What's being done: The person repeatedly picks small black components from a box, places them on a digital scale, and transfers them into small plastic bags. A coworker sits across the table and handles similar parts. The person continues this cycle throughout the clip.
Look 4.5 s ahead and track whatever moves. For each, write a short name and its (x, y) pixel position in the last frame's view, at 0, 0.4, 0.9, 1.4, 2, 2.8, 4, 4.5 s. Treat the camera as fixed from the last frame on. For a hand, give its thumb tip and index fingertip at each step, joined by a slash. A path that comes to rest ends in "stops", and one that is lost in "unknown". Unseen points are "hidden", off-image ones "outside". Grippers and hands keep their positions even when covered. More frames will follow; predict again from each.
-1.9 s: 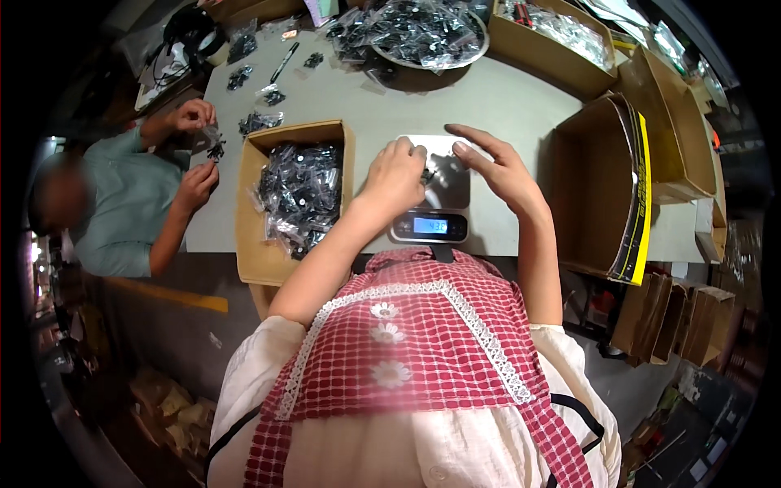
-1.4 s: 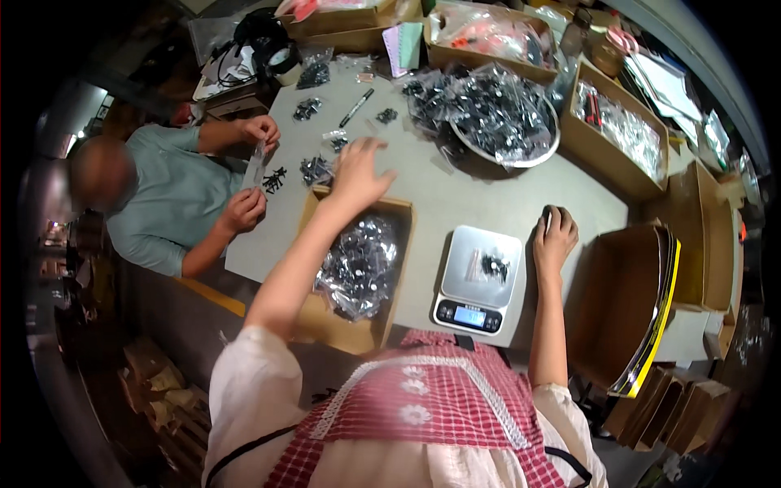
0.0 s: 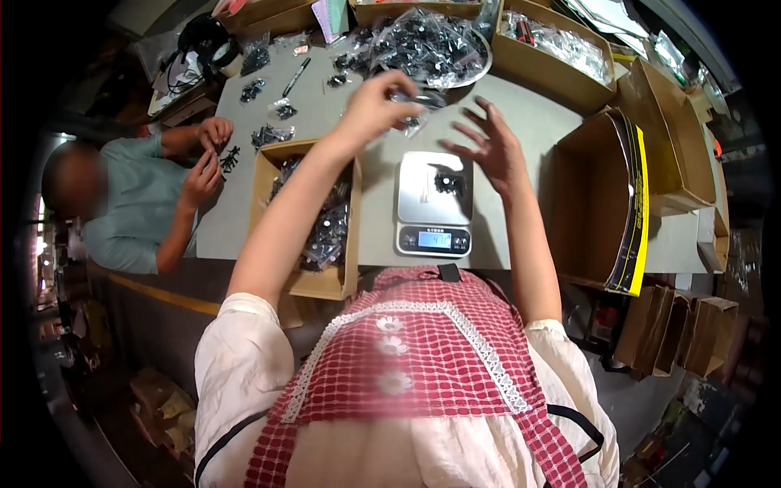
small bag of black parts: hidden (487, 161) (446, 190) (452, 182) hidden hidden hidden hidden
small bag of black parts: hidden (502, 186) (512, 173) (506, 171) (444, 187) (447, 190) hidden hidden
bunch of bagged black parts: (412, 107) (383, 109) (383, 109) (383, 109) (377, 106) (525, 154) (443, 211) (515, 196)
left hand: (421, 106)/(415, 97) (442, 193)/(440, 167) (335, 194)/(329, 169) (457, 197)/(457, 159) (290, 214)/(284, 192) (441, 183)/(434, 159) (393, 191)/(388, 161) (429, 190)/(415, 157)
right hand: (491, 109)/(472, 103) (496, 150)/(486, 158) (509, 185)/(504, 157) (515, 155)/(509, 143) (382, 135)/(383, 108) (537, 150)/(540, 144) (439, 226)/(449, 197) (511, 202)/(531, 195)

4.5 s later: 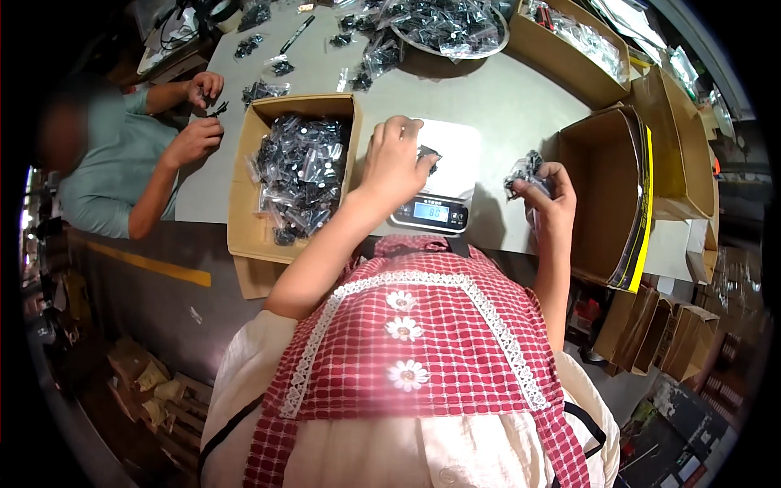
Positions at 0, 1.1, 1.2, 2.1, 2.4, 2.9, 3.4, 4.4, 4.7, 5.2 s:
bunch of bagged black parts: (527, 174) (506, 142) (506, 142) hidden hidden hidden hidden hidden hidden hidden
small bag of black parts: hidden hidden hidden (496, 189) (501, 154) (501, 129) (453, 153) stops
bunch of bagged black parts: hidden hidden hidden (378, 59) (378, 59) (378, 59) (378, 59) (396, 82) (490, 89) (536, 116)
left hand: (430, 159)/(419, 124) (322, 185)/(329, 172) (321, 194)/(329, 183) (388, 173)/(396, 161) (282, 211)/(282, 198) (444, 183)/(451, 138) (308, 163)/(312, 161) (399, 82)/(395, 70) (488, 86)/(488, 70) (396, 101)/(394, 96)
right hand: (516, 181)/(537, 177) (495, 144)/(503, 139) (496, 144)/(503, 139) (475, 170)/(471, 147) (507, 164)/(497, 136) (515, 140)/(517, 110) (517, 152)/(516, 139) (522, 137)/(517, 130) (528, 137)/(526, 128) (513, 136)/(512, 118)

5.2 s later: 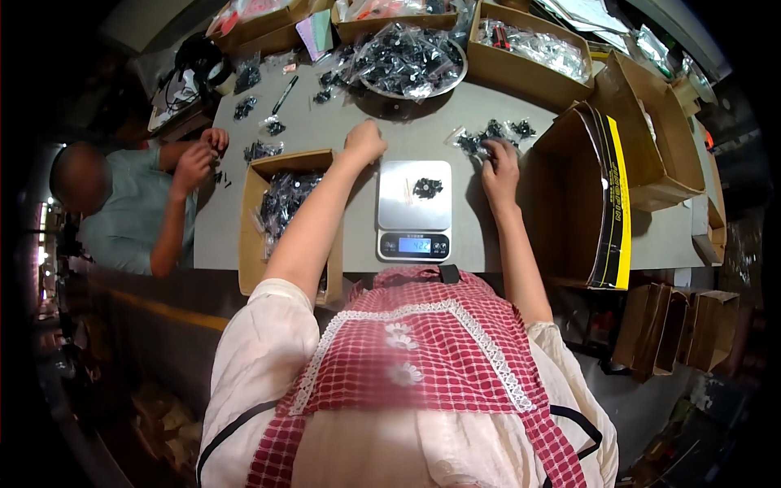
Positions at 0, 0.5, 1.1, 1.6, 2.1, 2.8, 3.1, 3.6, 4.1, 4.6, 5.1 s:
small bag of black parts: hidden (393, 162) (412, 193) (412, 193) (417, 184) hidden hidden hidden hidden hidden hidden
small bag of black parts: (472, 144) (473, 158) (468, 178) (474, 189) (475, 173) (416, 189) (424, 189) (316, 176) hidden hidden hidden
small bag of black parts: hidden hidden hidden hidden hidden hidden (487, 165) (401, 197) (401, 197) (378, 178) hidden
small bag of black parts: hidden hidden hidden hidden hidden hidden hidden (497, 130) (486, 161) (418, 200) (423, 197)
small bag of black parts: hidden hidden hidden hidden hidden hidden hidden hidden hidden (495, 188) (518, 170)
left hand: (379, 147)/(377, 141) (391, 141)/(392, 122) (416, 157)/(414, 150) (401, 174)/(398, 179) (423, 195)/(401, 180) (312, 198)/(310, 191) (410, 191)/(418, 171) (309, 181)/(305, 170) (362, 194)/(365, 177) (389, 183)/(386, 174) (412, 193)/(416, 171)
right hand: (489, 161)/(486, 144) (479, 157)/(471, 149) (476, 182)/(480, 171) (462, 181)/(460, 168) (464, 181)/(470, 152) (468, 174)/(472, 156) (476, 167)/(489, 153) (484, 140)/(497, 118) (483, 167)/(489, 157) (497, 152)/(486, 145) (525, 175)/(525, 157)

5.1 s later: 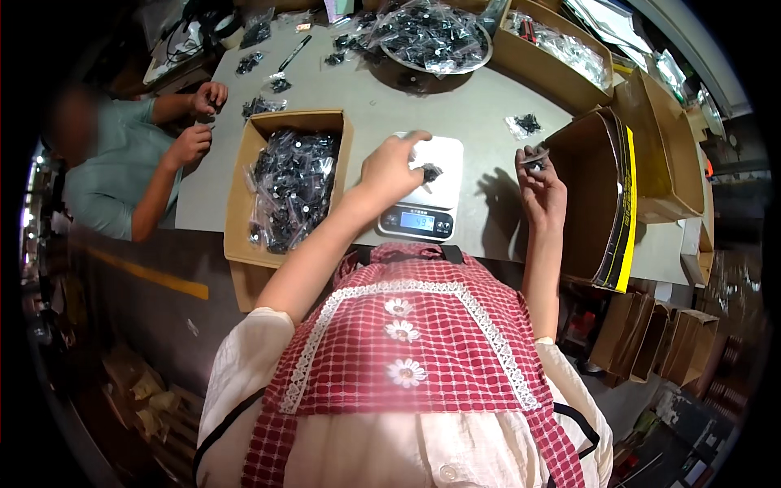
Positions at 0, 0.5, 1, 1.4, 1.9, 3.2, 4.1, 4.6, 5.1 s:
small bag of black parts: (430, 173) (355, 150) hidden hidden hidden hidden hidden hidden hidden
small bag of black parts: (533, 160) (419, 177) (419, 177) hidden hidden hidden hidden hidden hidden
small bag of black parts: (526, 123) (526, 123) (490, 141) (465, 160) (423, 170) (423, 170) hidden hidden hidden
bunch of bagged black parts: hidden (349, 44) (349, 44) (349, 44) (349, 44) (514, 133) (523, 130) stops
small bag of black parts: hidden hidden hidden hidden hidden hidden (426, 162) (429, 162) (353, 137)
small bag of black parts: hidden hidden hidden hidden hidden hidden (509, 155) (492, 174) (443, 171)
left hand: (419, 168)/(426, 146) (373, 154)/(365, 140) (306, 186)/(309, 177) (422, 186)/(428, 159) (297, 209)/(293, 180) (367, 172)/(370, 158) (300, 177)/(299, 155) (414, 161)/(433, 140) (358, 139)/(354, 132)
right hand: (535, 167)/(535, 150) (467, 144)/(485, 127) (489, 148)/(491, 134) (473, 158)/(474, 142) (356, 102)/(356, 74) (504, 146)/(497, 130) (501, 165)/(517, 148) (489, 171)/(491, 165) (498, 136)/(506, 116)

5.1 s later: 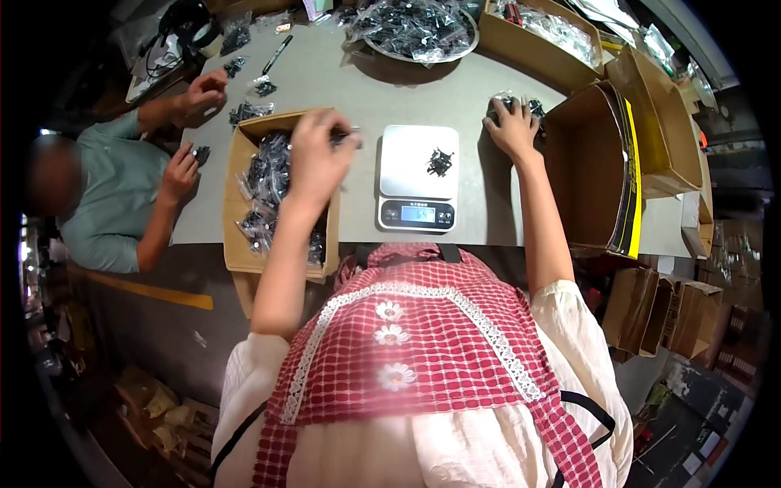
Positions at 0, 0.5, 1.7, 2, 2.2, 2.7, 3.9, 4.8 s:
bunch of bagged black parts: (515, 110) (508, 153) hidden hidden hidden hidden hidden hidden
small bag of black parts: hidden hidden (489, 169) (495, 166) (438, 165) (438, 165) (364, 162) hidden
small bag of black parts: hidden hidden hidden hidden hidden (483, 173) (449, 155) (407, 174)
left hand: (349, 138)/(344, 131) (380, 162)/(379, 149) (405, 159)/(408, 135) (400, 164)/(416, 144) (386, 168)/(405, 151) (289, 184)/(285, 162) (373, 168)/(368, 153) (405, 166)/(404, 139)
right hand: (489, 121)/(496, 100) (505, 138)/(509, 134) (484, 179)/(492, 154) (484, 159)/(493, 158) (468, 143)/(471, 133) (482, 177)/(484, 166) (462, 138)/(460, 137) (520, 147)/(516, 143)

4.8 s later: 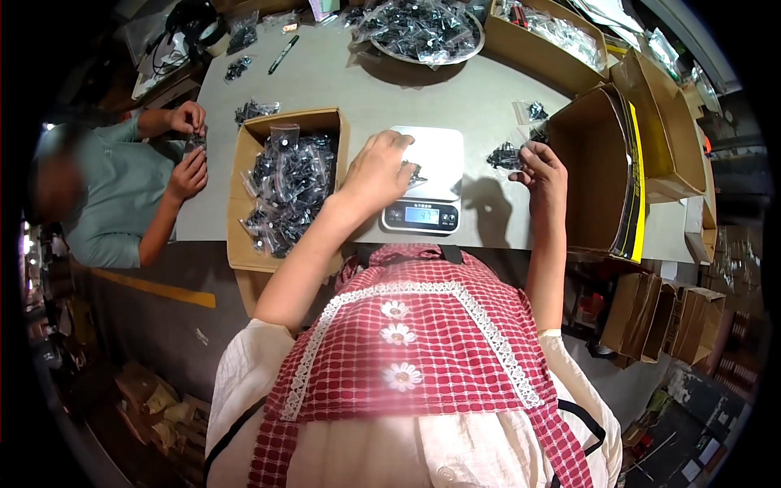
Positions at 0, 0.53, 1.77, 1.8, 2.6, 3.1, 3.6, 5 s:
small bag of black parts: (533, 111) (533, 111) (505, 164) (505, 164) (473, 169) (455, 159) (422, 158) hidden
small bag of black parts: hidden hidden hidden hidden hidden (490, 192) (540, 177) (428, 165)
left hand: (411, 166)/(410, 140) (409, 180)/(413, 155) (447, 170)/(441, 138) (449, 170)/(442, 140) (315, 167)/(312, 154) (321, 168)/(315, 151) (325, 242)/(325, 234) (306, 225)/(288, 200)
right hand: (525, 150)/(522, 146) (513, 142)/(509, 138) (515, 161)/(518, 158) (516, 161)/(518, 158) (476, 171)/(480, 149) (462, 168)/(465, 150) (553, 156)/(548, 149) (338, 59)/(335, 27)

